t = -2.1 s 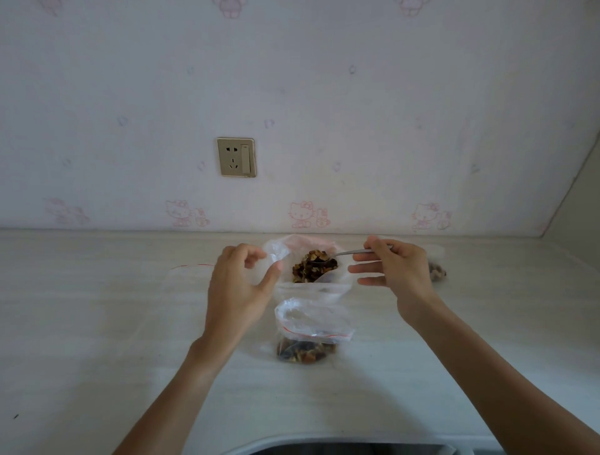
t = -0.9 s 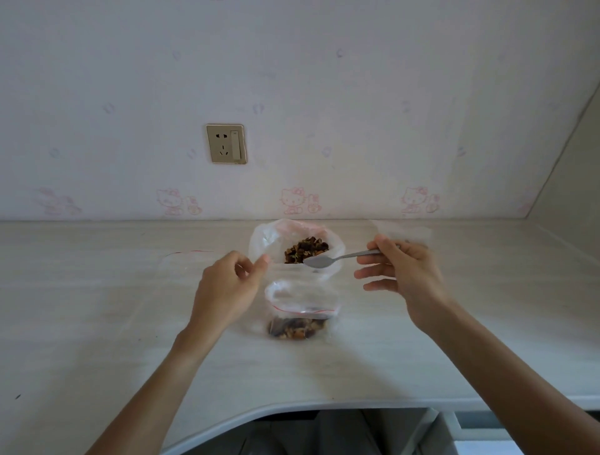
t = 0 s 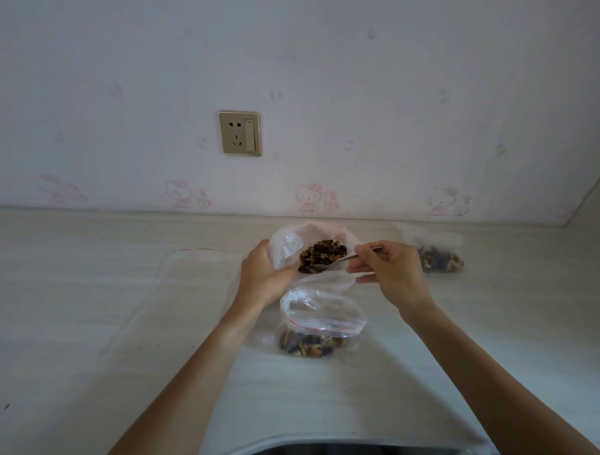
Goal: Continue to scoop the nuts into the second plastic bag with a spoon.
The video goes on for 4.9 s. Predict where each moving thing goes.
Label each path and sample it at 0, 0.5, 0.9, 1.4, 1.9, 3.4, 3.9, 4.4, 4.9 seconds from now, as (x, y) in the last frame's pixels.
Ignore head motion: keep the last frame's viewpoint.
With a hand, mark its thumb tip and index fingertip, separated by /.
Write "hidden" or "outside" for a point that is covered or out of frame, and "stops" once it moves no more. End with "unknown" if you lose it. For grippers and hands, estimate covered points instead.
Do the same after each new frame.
metal spoon: (343, 260) (345, 256) (343, 258) (343, 255) (345, 254) (384, 285) (357, 253) (343, 256) (342, 258)
left hand: (298, 263)/(287, 249) (294, 274)/(289, 252) (302, 260)/(294, 251) (300, 253)/(297, 252) (294, 244)/(289, 247) (295, 290)/(296, 298) (297, 225)/(287, 212) (305, 232)/(299, 236) (308, 230)/(305, 224)
right hand: (359, 247)/(355, 253) (361, 247)/(358, 252) (360, 249)/(355, 255) (354, 254)/(347, 259) (365, 252)/(360, 252) (415, 279)/(410, 280) (378, 244)/(373, 250) (354, 247)/(349, 253) (352, 253)/(346, 256)

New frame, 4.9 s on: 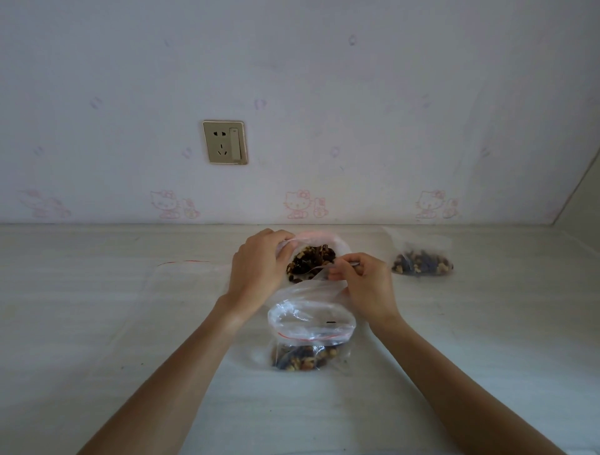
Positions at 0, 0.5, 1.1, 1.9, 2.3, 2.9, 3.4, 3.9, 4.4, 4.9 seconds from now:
metal spoon: (331, 265) (339, 265) (355, 278) (347, 297) (347, 262) (328, 265) (327, 264) (330, 262) (334, 257) (351, 278)
left hand: (295, 239)/(293, 233) (290, 235)/(290, 232) (285, 275)/(270, 293) (271, 299)/(274, 315) (262, 257)/(235, 265) (280, 260)/(276, 264) (282, 260)/(280, 263) (283, 262)/(281, 265) (280, 254)/(271, 261) (272, 275)/(259, 285)
right hand: (341, 260)/(335, 264) (356, 259)/(351, 260) (387, 268)/(381, 270) (377, 287)/(372, 288) (373, 253)/(367, 257) (341, 257)/(333, 264) (342, 257)/(335, 261) (343, 259)/(335, 263) (350, 253)/(345, 255) (379, 270)/(374, 273)

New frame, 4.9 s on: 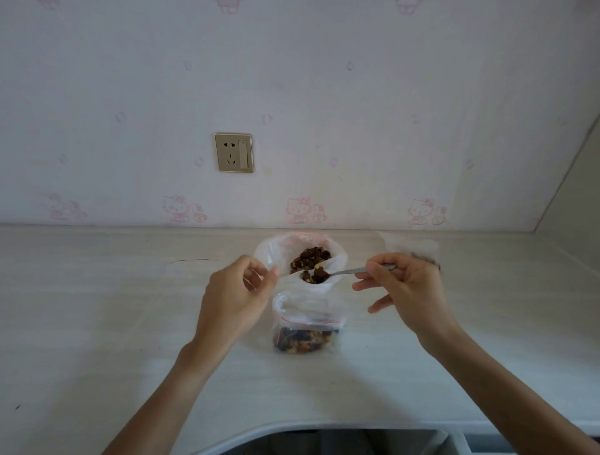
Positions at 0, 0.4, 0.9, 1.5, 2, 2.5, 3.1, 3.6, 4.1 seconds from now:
metal spoon: (347, 272) (332, 306) (346, 277) (331, 264) (330, 260) (329, 262) (330, 262) (340, 255) (352, 296)
wide translucent white bag of nuts: (302, 259) (302, 259) (302, 259) (302, 259) (314, 257) (314, 259) (312, 260) (312, 259) (307, 258)
left hand: (277, 268)/(265, 277) (287, 293)/(289, 301) (277, 293)/(279, 304) (304, 229)/(300, 220) (301, 231)/(301, 237) (297, 232)/(299, 235) (298, 234)/(300, 237) (294, 232)/(295, 225) (297, 286)/(283, 295)
right hand: (371, 265)/(367, 268) (351, 301)/(346, 302) (373, 269)/(368, 270) (341, 254)/(336, 261) (342, 253)/(336, 262) (339, 257)/(339, 264) (344, 258)/(339, 261) (358, 251)/(356, 252) (377, 286)/(373, 289)

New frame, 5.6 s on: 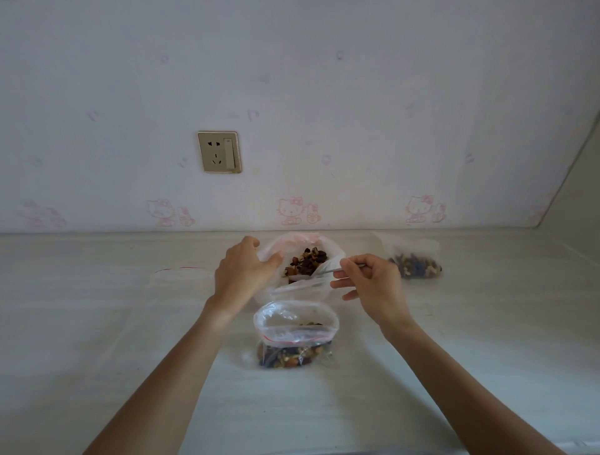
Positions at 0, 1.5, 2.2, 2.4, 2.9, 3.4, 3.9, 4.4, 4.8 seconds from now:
metal spoon: (326, 272) (317, 266) (320, 270) (319, 271) (319, 259) (341, 280) (304, 338) (329, 274) (320, 283)
wide translucent white bag of nuts: (302, 265) (299, 266) (298, 265) (300, 266) (290, 265) (287, 281) stops
left hand: (281, 252)/(259, 246) (281, 258)/(278, 268) (278, 264)/(277, 268) (284, 264)/(281, 264) (271, 257)/(262, 242) (271, 281)/(258, 293) (261, 310)/(267, 319) stops
right hand: (344, 262)/(342, 267) (327, 260)/(328, 266) (337, 265)/(333, 267) (333, 264)/(328, 267) (339, 253)/(335, 256) (366, 267)/(362, 271) (322, 321)/(321, 321) (358, 262)/(357, 264) (337, 274)/(335, 280)

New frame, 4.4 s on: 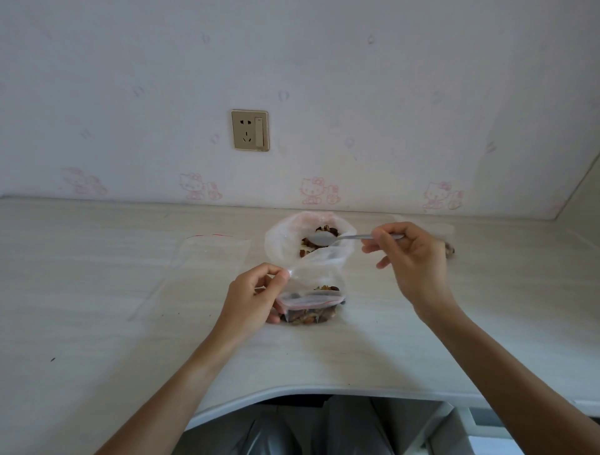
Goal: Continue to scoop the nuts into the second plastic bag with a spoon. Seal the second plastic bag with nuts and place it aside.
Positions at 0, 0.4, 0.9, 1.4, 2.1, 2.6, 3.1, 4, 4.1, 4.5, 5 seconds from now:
metal spoon: (352, 237) (341, 252) (370, 257) stops
clear zip bag of nuts with red seal: (311, 299) (312, 298) (312, 298) (314, 288) (327, 289) (323, 277) (327, 286) (331, 278) stops
left hand: (286, 274)/(290, 279) (286, 274)/(289, 280) (270, 265)/(284, 286) (298, 275)/(288, 276) (302, 252)/(311, 274) (311, 261)/(302, 260) (311, 257)/(306, 285) (287, 255)/(282, 257) (303, 250)/(292, 265) (317, 237)/(314, 253) (292, 245)/(292, 243)
right hand: (378, 232)/(376, 234) (355, 248)/(353, 253) (355, 271)/(354, 289) (345, 278)/(353, 286) (364, 265)/(358, 278) (351, 268)/(356, 273) (357, 264)/(350, 283) (369, 258)/(377, 265) (365, 260)/(361, 266) (366, 250)/(350, 252) (378, 243)/(374, 242)

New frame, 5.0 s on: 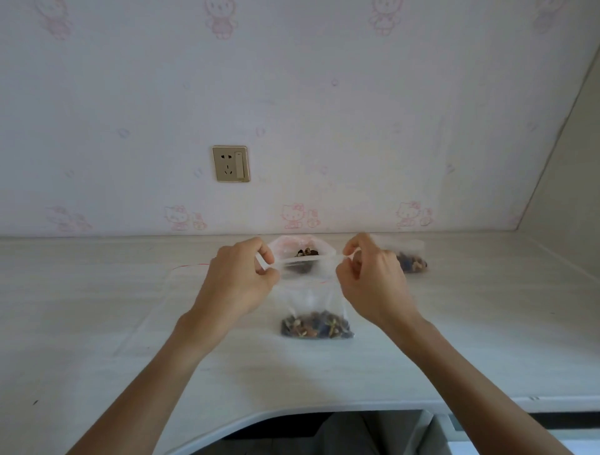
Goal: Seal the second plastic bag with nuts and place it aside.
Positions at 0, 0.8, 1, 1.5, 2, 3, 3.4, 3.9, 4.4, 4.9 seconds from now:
clear zip bag of nuts with red seal: (313, 300) (305, 294) (298, 293) (304, 289) (306, 286) (304, 291) (309, 285) (312, 290) stops
left hand: (272, 270)/(272, 268) (286, 249)/(283, 250) (271, 253)/(274, 253) (288, 263)/(294, 255) (265, 248)/(269, 250) (274, 234)/(272, 233) (260, 224)/(266, 220) (305, 239)/(309, 236) (327, 273)/(328, 262) (320, 242)/(312, 266)
right hand: (351, 263)/(347, 263) (324, 260)/(341, 264) (341, 268)/(352, 270) (339, 252)/(324, 262) (340, 255)/(349, 256) (340, 244)/(335, 230) (353, 219)/(338, 221) (343, 253)/(320, 234) (332, 258)/(330, 256) (330, 255)/(327, 253)

